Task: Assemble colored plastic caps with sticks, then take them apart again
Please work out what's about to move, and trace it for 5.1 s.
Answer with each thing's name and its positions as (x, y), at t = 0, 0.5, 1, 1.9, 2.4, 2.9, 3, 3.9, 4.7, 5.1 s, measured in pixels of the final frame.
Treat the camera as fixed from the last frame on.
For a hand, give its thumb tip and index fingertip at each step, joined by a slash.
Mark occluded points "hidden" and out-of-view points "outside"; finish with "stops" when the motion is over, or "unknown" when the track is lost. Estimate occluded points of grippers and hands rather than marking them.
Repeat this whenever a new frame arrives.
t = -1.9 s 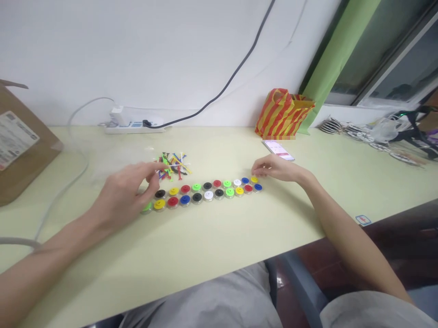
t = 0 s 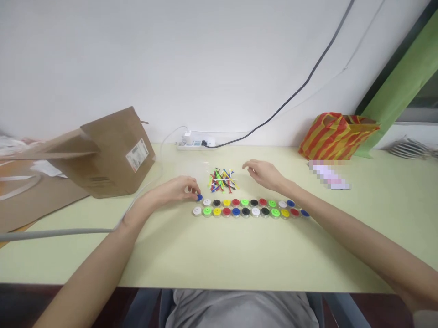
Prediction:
blue round cap: (199, 198) (201, 196) (203, 179) (202, 177) (202, 182) (205, 185) (205, 185) (204, 185) (210, 181) (210, 181)
left hand: (200, 196)/(201, 198) (203, 193)/(204, 196) (209, 185)/(199, 185) (207, 172)/(209, 175) (211, 177)/(211, 177) (214, 179)/(215, 176) (214, 180)/(216, 175) (216, 178)/(216, 182) (219, 185)/(220, 180) (220, 185)/(220, 180)
right hand: (252, 169)/(244, 170) (233, 159)/(225, 149) (240, 167)/(236, 156) (240, 171)/(236, 162) (239, 173)/(234, 172) (235, 171)/(231, 169) (236, 170)/(232, 170) (232, 174)/(229, 176) (236, 175)/(233, 177) (237, 173)/(234, 174)

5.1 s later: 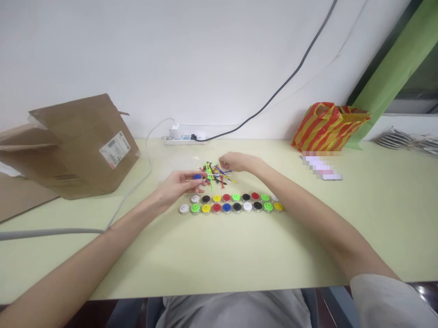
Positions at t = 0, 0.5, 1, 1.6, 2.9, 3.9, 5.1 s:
blue round cap: (196, 177) (196, 177) (197, 177) (197, 176) (223, 181) (221, 181) (259, 166)
blue plastic stick: (225, 171) (223, 169) (222, 168) (227, 153) (227, 181) (221, 182) (260, 165)
left hand: (207, 181)/(208, 176) (207, 180)/(208, 176) (207, 181)/(209, 177) (205, 177)/(203, 176) (235, 186)/(225, 185) (227, 178)/(226, 176) (227, 190)/(238, 178)
right hand: (228, 168)/(225, 169) (227, 171)/(224, 172) (233, 169)/(230, 171) (239, 145)/(237, 145) (244, 190)/(239, 195) (240, 198)/(233, 203) (263, 167)/(262, 169)

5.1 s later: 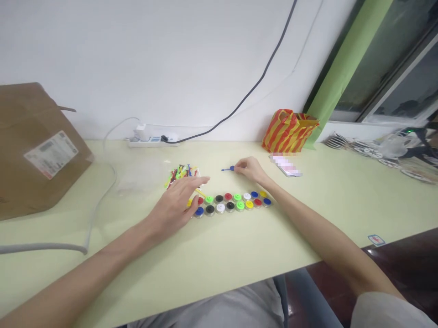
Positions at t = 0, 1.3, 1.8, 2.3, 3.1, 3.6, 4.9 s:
white round cap: hidden (158, 205) (159, 192) (177, 179) (198, 188) (196, 189) (196, 194)
white plastic stick: hidden hidden (198, 181) (195, 184) (195, 188) (192, 188) (192, 194)
left hand: (197, 196)/(209, 182) (167, 200)/(150, 203) (171, 197)/(159, 199) (190, 180)/(188, 171) (205, 193)/(204, 186) (204, 196)/(201, 187) (199, 199)/(197, 195)
right hand: (236, 170)/(235, 172) (231, 168)/(227, 167) (203, 177)/(203, 179) (201, 178)/(202, 166) (208, 183)/(200, 189) (204, 183)/(205, 189) (199, 190)/(197, 195)

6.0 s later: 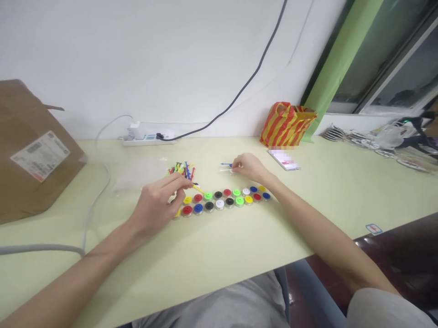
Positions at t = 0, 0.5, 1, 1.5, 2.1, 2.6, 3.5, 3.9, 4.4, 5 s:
black round cap: (175, 204) (175, 204) (175, 204) (176, 203) (174, 182) (169, 175) (166, 174) (171, 177) (171, 175) (166, 171)
black plastic stick: hidden hidden hidden hidden hidden hidden hidden (185, 173) (178, 154) (167, 169)
yellow plastic stick: hidden hidden hidden hidden hidden (180, 159) (181, 176) (185, 178) (190, 181) (195, 185)
left hand: (181, 188)/(192, 190) (181, 187)/(192, 191) (160, 192)/(170, 197) (179, 206)/(172, 209) (180, 185)/(178, 182) (180, 177)/(170, 171) (181, 175)/(170, 172) (186, 179)/(176, 176) (182, 177)/(182, 174) (177, 172)/(176, 175)
right hand: (235, 170)/(234, 172) (235, 165)/(234, 165) (197, 189)/(200, 190) (205, 182)/(203, 183) (200, 182)/(202, 183) (193, 152)/(192, 157) (194, 175)/(192, 178) (189, 177)/(187, 178) (190, 157)/(188, 160) (167, 167)/(168, 169)

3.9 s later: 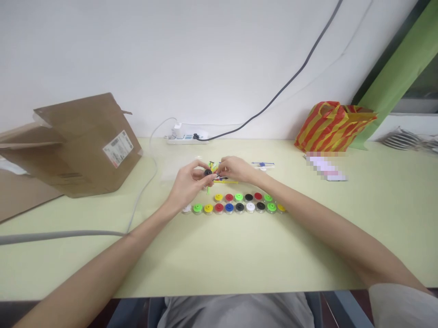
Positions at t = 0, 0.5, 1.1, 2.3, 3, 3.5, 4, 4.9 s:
black round cap: (207, 172) (208, 170) (204, 166) (205, 163) (224, 155) (266, 170) (265, 172) hidden
black plastic stick: (216, 170) (213, 151) (205, 165) (205, 162) (219, 156) (262, 171) (263, 171) hidden
yellow plastic stick: (217, 175) (221, 178) (226, 182) stops
left hand: (221, 176)/(211, 172) (218, 174)/(216, 171) (214, 169)/(212, 171) (202, 160)/(211, 168) (210, 163)/(218, 166) (211, 162)/(217, 165) (213, 162)/(217, 164) (225, 194)/(222, 198)
right hand: (220, 174)/(218, 175) (224, 155)/(222, 158) (206, 163)/(206, 165) (203, 165)/(201, 167) (226, 158)/(223, 159) (270, 174)/(264, 175) (264, 174)/(265, 173) (256, 175)/(252, 178)

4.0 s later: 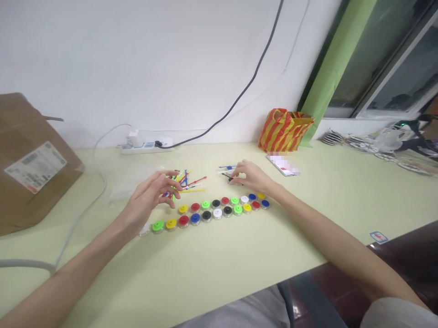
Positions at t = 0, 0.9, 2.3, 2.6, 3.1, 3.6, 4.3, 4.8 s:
yellow round cap: (183, 210) (183, 210) (171, 188) (168, 188) (172, 183) (165, 179) (156, 182) (161, 178)
yellow plastic stick: (194, 190) (194, 190) (167, 194) (165, 194) (165, 188) (177, 185) (176, 181) (156, 182)
left hand: (171, 175)/(179, 175) (189, 207)/(187, 212) (183, 192)/(180, 185) (183, 192)/(179, 181) (180, 189)/(178, 170) (173, 182)/(170, 178) (165, 180)/(164, 179) (171, 181)/(168, 171)
right hand: (231, 180)/(232, 178) (223, 182)/(219, 186) (176, 186)/(180, 190) (174, 186)/(179, 189) (182, 177)/(185, 178) (185, 190)/(190, 192) (184, 179)/(184, 182) (165, 177)/(171, 179)

